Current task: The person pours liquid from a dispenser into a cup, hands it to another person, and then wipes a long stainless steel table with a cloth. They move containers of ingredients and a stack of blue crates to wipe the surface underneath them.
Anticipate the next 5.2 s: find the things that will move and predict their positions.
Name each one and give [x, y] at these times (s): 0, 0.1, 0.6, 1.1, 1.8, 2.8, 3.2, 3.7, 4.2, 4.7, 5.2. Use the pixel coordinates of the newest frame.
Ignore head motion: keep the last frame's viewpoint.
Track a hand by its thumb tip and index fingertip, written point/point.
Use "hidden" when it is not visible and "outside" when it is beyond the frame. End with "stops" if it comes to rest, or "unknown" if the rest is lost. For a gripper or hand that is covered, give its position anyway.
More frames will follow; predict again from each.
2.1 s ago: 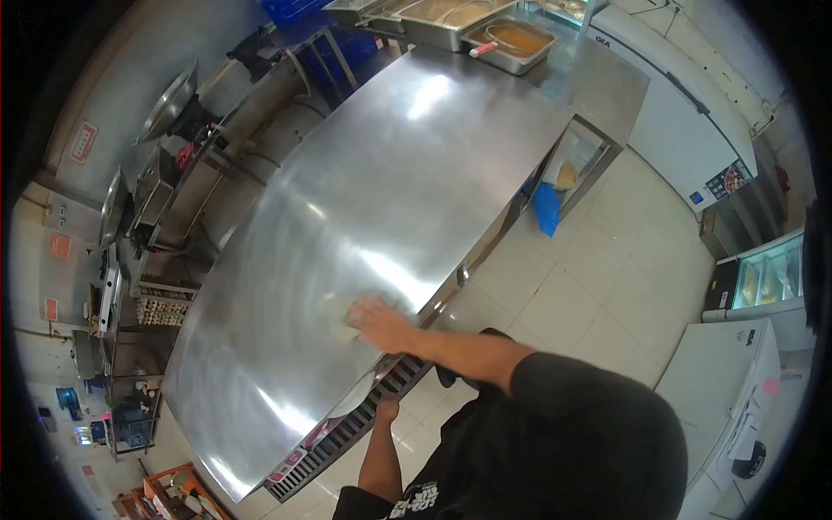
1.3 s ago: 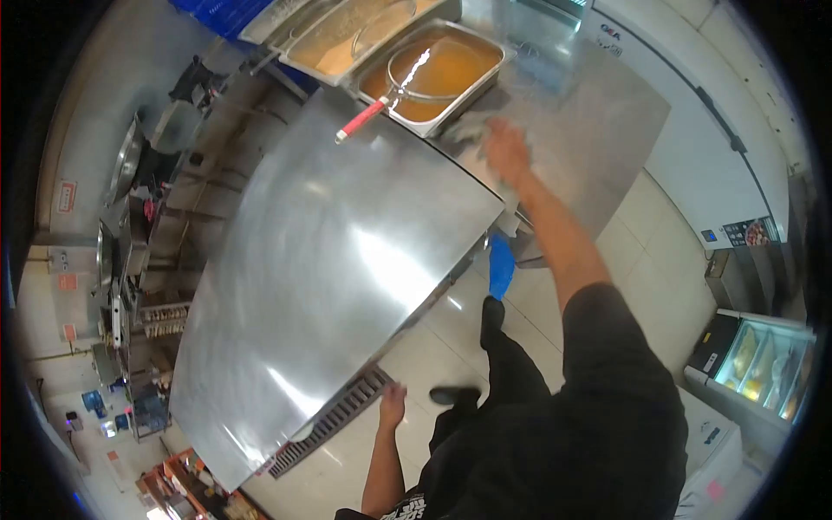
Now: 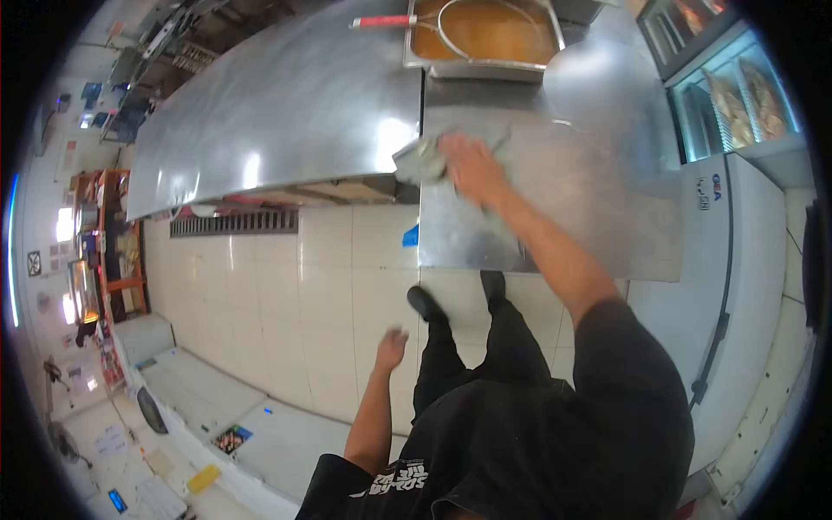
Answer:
grey-green cloth: [449, 156] [458, 113] [465, 222] [463, 219] [583, 124] [579, 44] [570, 39] [568, 43] [573, 61] [581, 52] [598, 52]
left hand: [405, 331]/[397, 325] [411, 309]/[405, 301] [421, 400]/[418, 403] [437, 394]/[430, 391] [448, 242]/[439, 264] [446, 246]/[434, 274] [452, 240]/[441, 266] [447, 244]/[439, 270] [447, 243]/[437, 269] [453, 240]/[444, 266] [448, 244]/[437, 272]
right hand: [453, 162]/[445, 139] [443, 115]/[440, 96] [468, 244]/[462, 215] [447, 247]/[445, 220] [569, 114]/[581, 96] [570, 41]/[569, 32] [556, 31]/[551, 24] [548, 44]/[545, 35] [553, 61]/[547, 58] [579, 48]/[575, 44] [582, 44]/[580, 36]

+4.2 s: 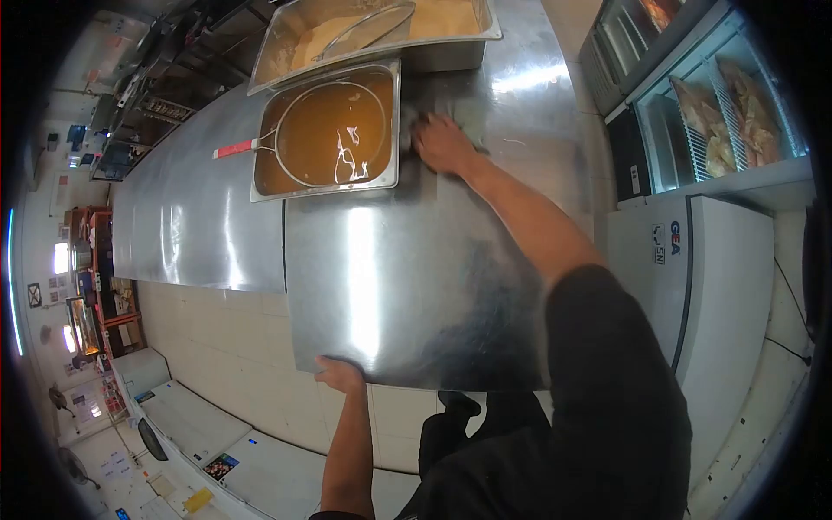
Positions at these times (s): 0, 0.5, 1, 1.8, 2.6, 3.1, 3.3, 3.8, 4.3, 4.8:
grey-green cloth: [449, 130] [462, 113] [486, 106] [444, 183] [333, 319] [422, 377] [496, 299] [523, 343] [532, 326] [551, 170]
left hand: [315, 354]/[320, 367] [318, 354]/[323, 366] [316, 355]/[319, 370] [316, 355]/[318, 367] [316, 376]/[320, 361] [425, 455]/[425, 454] [444, 470]/[448, 469] [425, 419]/[425, 410] [439, 393]/[440, 381] [482, 434]/[482, 427]
right hand: [417, 141]/[416, 134] [457, 110]/[456, 102] [461, 102]/[462, 88] [432, 194]/[428, 165] [326, 332]/[309, 311] [448, 384]/[422, 371] [485, 308]/[481, 283] [541, 352]/[526, 334] [513, 368]/[500, 341] [521, 176]/[513, 151]

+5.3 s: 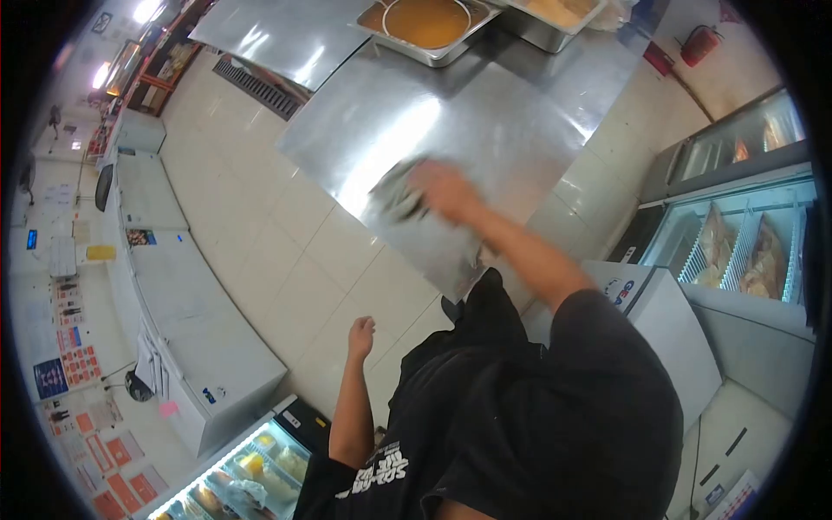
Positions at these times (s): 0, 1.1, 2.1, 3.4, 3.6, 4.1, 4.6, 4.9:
grey-green cloth: [413, 190] [573, 91] [586, 78] [594, 87] [593, 83] [569, 89] [591, 56] [591, 60]
left hand: [370, 316]/[370, 314] [384, 236]/[375, 247] [386, 233]/[374, 249] [403, 223]/[385, 234] [601, 129]/[597, 128] [710, 157]/[705, 153] [677, 184]/[672, 172] [732, 227]/[734, 184]
right hand: [427, 191]/[414, 170] [557, 97]/[560, 78] [566, 71]/[582, 61] [602, 98]/[599, 88] [614, 70]/[608, 70] [570, 118]/[562, 99] [585, 76]/[585, 60] [580, 77]/[583, 58]

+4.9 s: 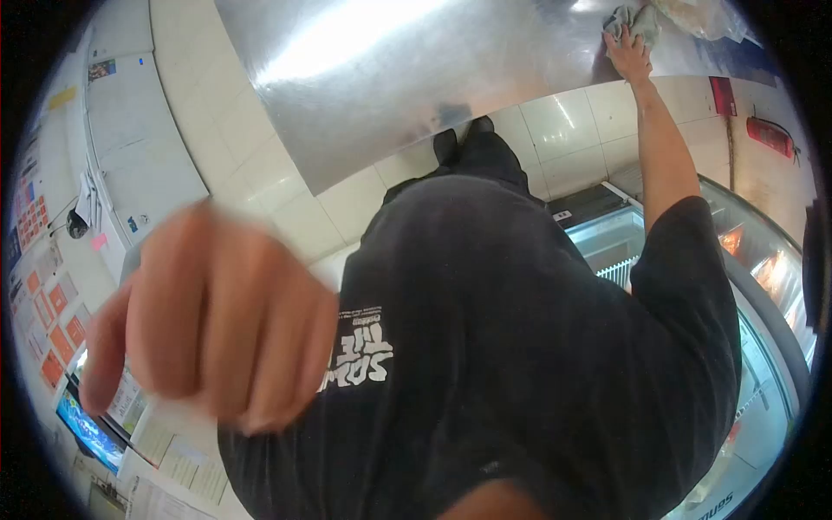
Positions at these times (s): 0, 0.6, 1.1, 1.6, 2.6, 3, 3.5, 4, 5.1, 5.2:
grey-green cloth: [629, 29] [638, 31] [572, 7] [283, 16] [494, 26] [709, 54] [723, 58] [707, 45] [684, 50] [684, 47]
left hand: [255, 452]/[447, 419] [272, 413]/[351, 382] [294, 164]/[297, 164] [292, 164]/[306, 160] [284, 79]/[282, 76] [601, 26]/[599, 18] [686, 33]/[671, 19] [705, 16]/[702, 22] unknown
right hand: [601, 33]/[621, 21] [623, 41]/[628, 40] [544, 23]/[564, 14] [286, 57]/[288, 33] [507, 63]/[502, 33] [698, 43]/[707, 46] [717, 44]/[719, 42] [695, 40]/[702, 37] [671, 38]/[669, 29] [681, 39]/[678, 34]

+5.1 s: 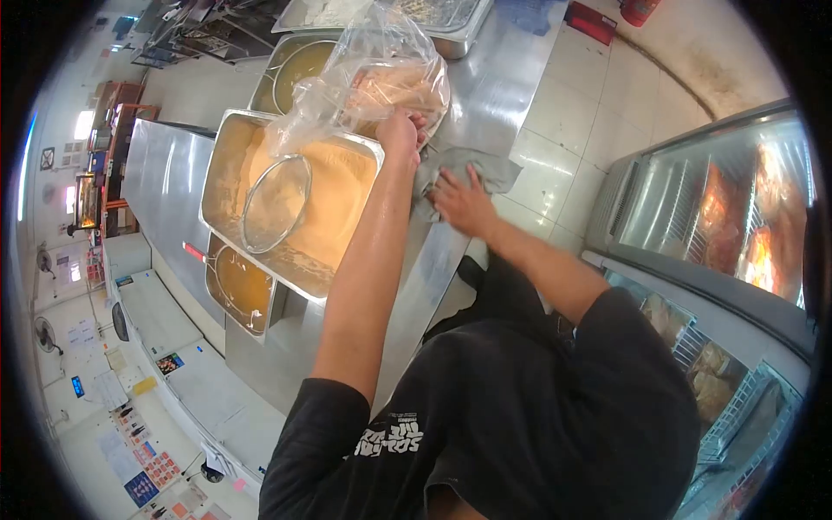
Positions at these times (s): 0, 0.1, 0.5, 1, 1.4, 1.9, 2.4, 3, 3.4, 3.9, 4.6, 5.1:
grey-green cloth: [463, 177] [468, 159] [488, 123] [434, 201] [500, 119] [497, 80] [512, 40] [503, 53] [503, 70] outside outside outside
left hand: [398, 102]/[412, 108] [398, 100]/[411, 106] [399, 103]/[411, 107] [407, 104]/[414, 105] [406, 101]/[415, 104] [403, 107]/[410, 108] [408, 138]/[407, 140] [432, 146]/[423, 142] [463, 139]/[455, 135] [499, 126]/[514, 152] [489, 118]/[505, 146] [491, 117]/[512, 143]
right hand: [439, 195]/[432, 182] [455, 161]/[451, 152] [465, 132]/[465, 118] [410, 240]/[409, 228] [484, 139]/[481, 119] [474, 92]/[474, 76] [500, 52]/[488, 38] [499, 66]/[487, 56] [502, 89]/[487, 73] outside outside outside

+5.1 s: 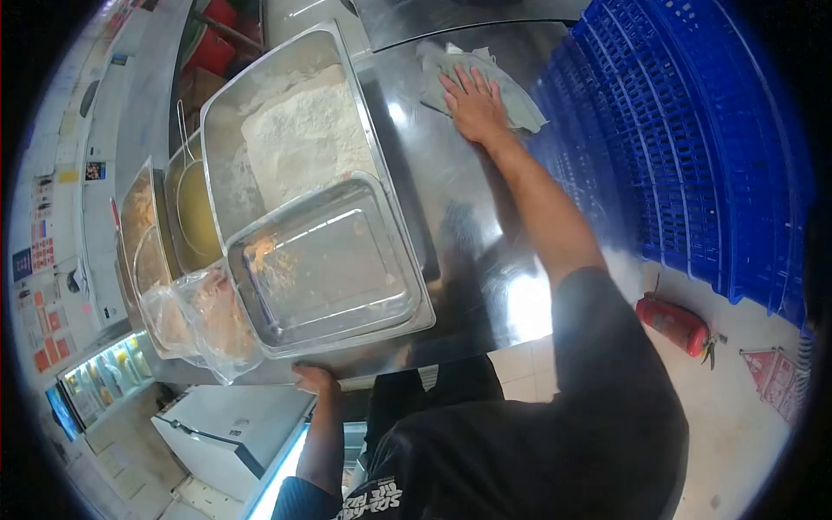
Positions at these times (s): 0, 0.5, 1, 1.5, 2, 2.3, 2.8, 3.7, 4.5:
grey-green cloth: [478, 88] [447, 93] [430, 83] [441, 58] [537, 89] [429, 51] [402, 70] [599, 166] [487, 292]
right hand: [444, 109]/[439, 85] [428, 110]/[418, 92] [414, 108]/[411, 86] [416, 73]/[415, 54] [508, 99]/[515, 78] [400, 74]/[398, 52] [381, 83]/[376, 66] [580, 163]/[598, 147] [472, 317]/[481, 288]

